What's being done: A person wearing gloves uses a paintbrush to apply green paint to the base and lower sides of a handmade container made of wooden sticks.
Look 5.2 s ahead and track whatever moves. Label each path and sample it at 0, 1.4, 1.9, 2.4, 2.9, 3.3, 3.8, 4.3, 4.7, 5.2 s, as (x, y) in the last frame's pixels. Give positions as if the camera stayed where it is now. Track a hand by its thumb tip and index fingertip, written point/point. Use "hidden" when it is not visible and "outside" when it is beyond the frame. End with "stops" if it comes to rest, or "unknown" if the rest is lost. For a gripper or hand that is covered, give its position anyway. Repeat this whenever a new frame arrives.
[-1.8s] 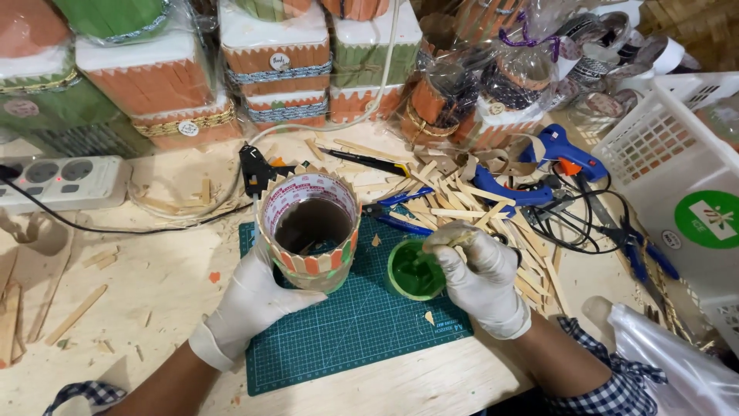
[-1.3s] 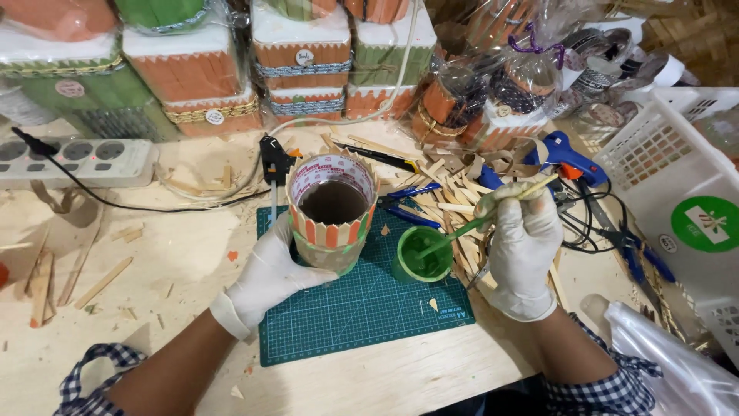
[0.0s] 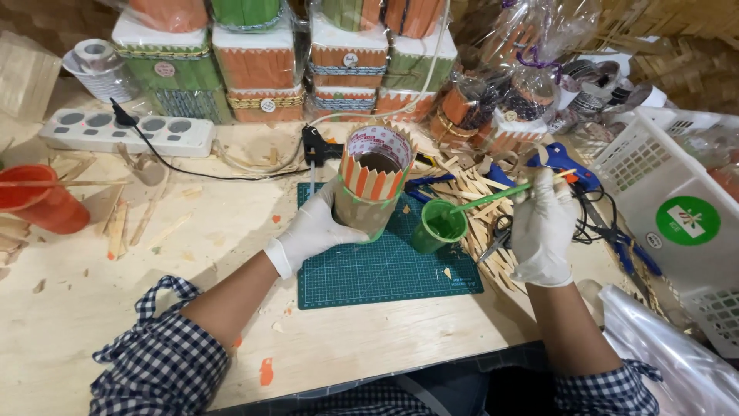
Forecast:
green-stained paintbrush: (510, 192) (469, 218) (473, 223) (465, 218) (464, 220) (461, 220) (470, 221) (461, 220) stops
left hand: (371, 242)/(362, 189) (373, 237)/(364, 186) (372, 237)/(364, 185) (371, 239)/(362, 186) (374, 238)/(364, 186) (373, 237)/(365, 186) (372, 239)/(364, 188) (374, 238)/(366, 186) (374, 236)/(365, 185) (372, 226)/(367, 180)
right hand: (545, 164)/(543, 175) (489, 238)/(490, 226) (493, 248)/(488, 234) (479, 235)/(481, 223) (479, 244)/(477, 230) (472, 240)/(471, 226) (491, 243)/(491, 227) (475, 239)/(476, 225) stops

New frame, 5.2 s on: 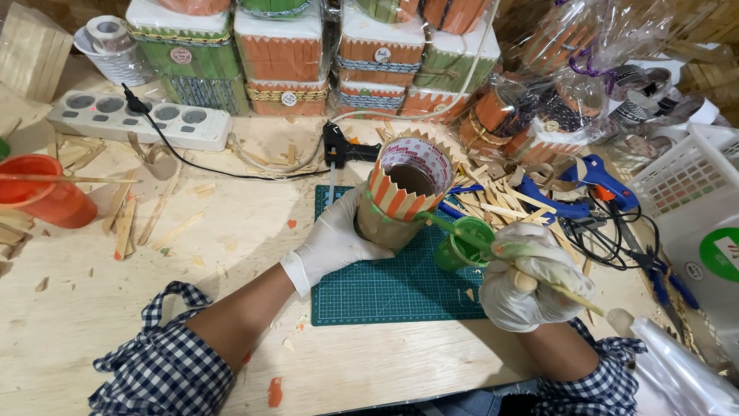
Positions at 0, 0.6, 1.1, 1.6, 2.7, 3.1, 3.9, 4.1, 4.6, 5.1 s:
green-stained paintbrush: (510, 260) (513, 262) (518, 263) (521, 262) (523, 270) (539, 262) (524, 253) (519, 256) (532, 267) (507, 248)
left hand: (398, 247)/(394, 194) (391, 221)/(395, 184) (379, 202)/(393, 181) (376, 192)/(397, 181) (394, 258)/(387, 194) stops
right hand: (521, 286)/(521, 263) (529, 280)/(518, 260) (544, 297)/(527, 267) (547, 315)/(537, 280) (541, 307)/(527, 276) (567, 285)/(565, 268) (531, 263)/(532, 248) (523, 269)/(525, 252) (548, 287)/(547, 268) (514, 262)/(512, 246)

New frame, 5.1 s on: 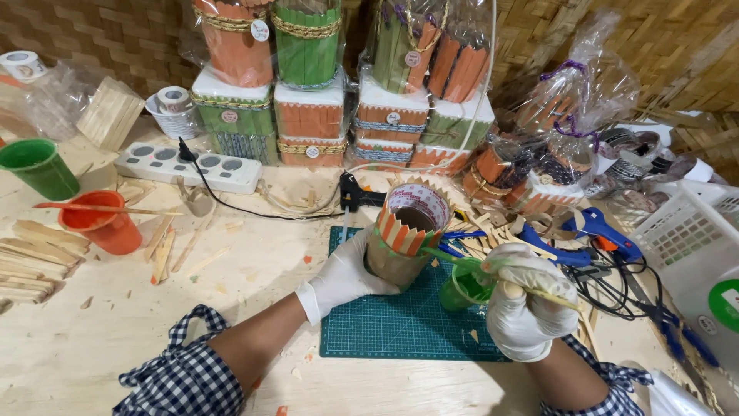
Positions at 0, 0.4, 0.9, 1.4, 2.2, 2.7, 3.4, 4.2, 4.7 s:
green-stained paintbrush: (499, 275) (508, 278) (535, 292) (493, 291) (501, 289) (496, 286) (500, 293) (491, 285) (509, 284)
left hand: (401, 285)/(394, 230) (402, 285)/(395, 228) (401, 304)/(399, 243) (403, 297)/(397, 239) (403, 298)/(399, 238) (405, 296)/(403, 240) (403, 299)/(402, 241) (407, 299)/(401, 241) (405, 289)/(395, 230)
right hand: (504, 286)/(504, 273) (516, 297)/(510, 280) (571, 325)/(553, 295) (486, 302)/(484, 291) (502, 290)/(495, 277) (493, 291)/(488, 281) (498, 301)/(491, 290) (494, 292)/(486, 282) (521, 289)/(516, 285)

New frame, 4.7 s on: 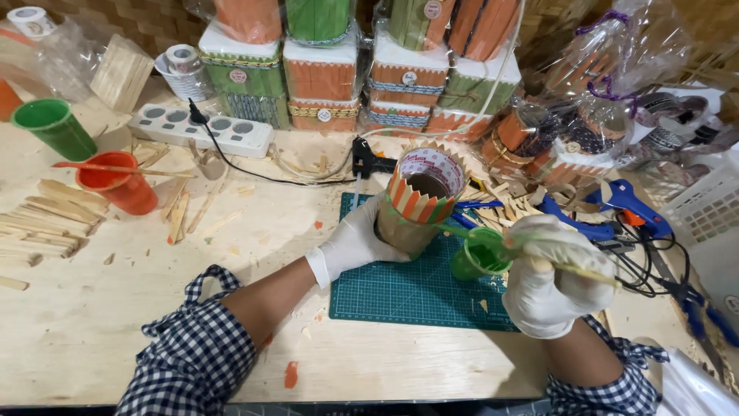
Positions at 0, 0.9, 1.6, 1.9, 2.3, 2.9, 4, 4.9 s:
green-stained paintbrush: (521, 250) (534, 245) (527, 244) (527, 245) (526, 245) (541, 244) (563, 250) (557, 238)
left hand: (413, 254)/(406, 194) (412, 267)/(407, 208) (414, 262)/(410, 211) (413, 263)/(409, 213) (414, 264)/(413, 213) (411, 261)/(411, 214) (406, 263)/(408, 208) (412, 259)/(401, 195)
right hand: (534, 255)/(528, 251) (568, 245)/(558, 238) (557, 248)/(551, 240) (557, 251)/(549, 241) (554, 253)/(547, 241) (581, 256)/(572, 241) (616, 274)/(601, 254) (574, 232)/(572, 231)

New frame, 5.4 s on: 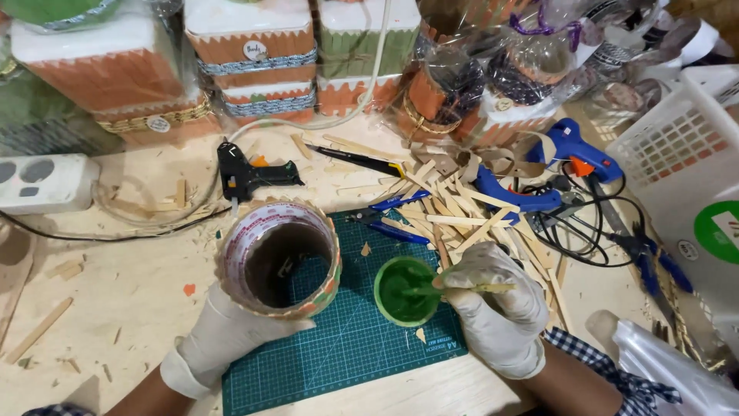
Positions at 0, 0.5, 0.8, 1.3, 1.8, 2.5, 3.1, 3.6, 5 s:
orange-striped wooden stick container: (279, 260) (284, 256) (289, 254) (292, 260) (300, 263) (308, 253) (301, 261) (306, 253) (313, 246)
green-stained paintbrush: (455, 290) (438, 276) (442, 273) (469, 267) (515, 282) (448, 351) (448, 345) (418, 411) (404, 392)
left hand: (308, 321)/(279, 242) (314, 318)/(288, 242) (317, 321)/(288, 238) (312, 333)/(291, 249) (308, 337)/(289, 246) (312, 329)/(287, 250) (301, 340)/(283, 269) (306, 333)/(288, 242) (275, 268)/(307, 226)
right hand: (447, 291)/(474, 280) (434, 281)/(477, 262) (433, 279)/(441, 270) (475, 248)/(475, 254) (588, 265)/(579, 254) (506, 379)/(499, 349) (483, 334)/(450, 318) outside/(452, 409) outside/(440, 392)

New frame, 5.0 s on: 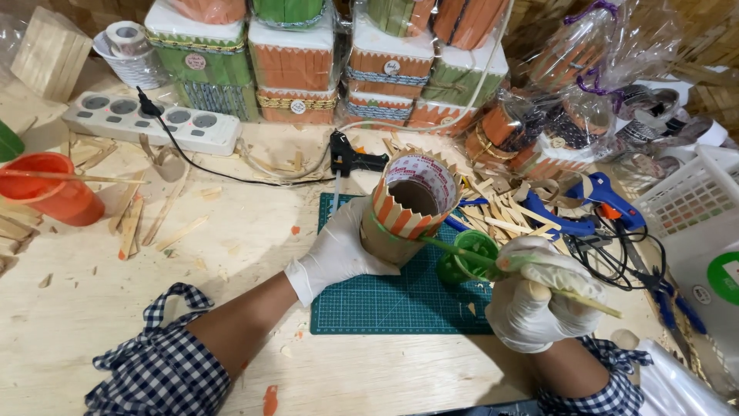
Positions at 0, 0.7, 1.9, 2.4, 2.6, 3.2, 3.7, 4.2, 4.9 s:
green-stained paintbrush: (513, 273) (519, 277) (528, 284) (537, 301) (524, 298) (531, 295) (580, 291) (583, 272) (586, 250)
left hand: (385, 214)/(401, 198) (395, 272)/(395, 220) (399, 267)/(392, 204) (399, 267)/(395, 201) (400, 268)/(394, 204) (399, 263)/(393, 203) (380, 196)/(400, 196) (395, 279)/(372, 195) (395, 275)/(382, 201)
right hand: (533, 291)/(540, 273) (549, 298)/(560, 276) (560, 326)/(544, 286) (577, 347)/(610, 348) (556, 331)/(632, 353) (563, 331)/(625, 352) (648, 345)/(645, 312) unknown

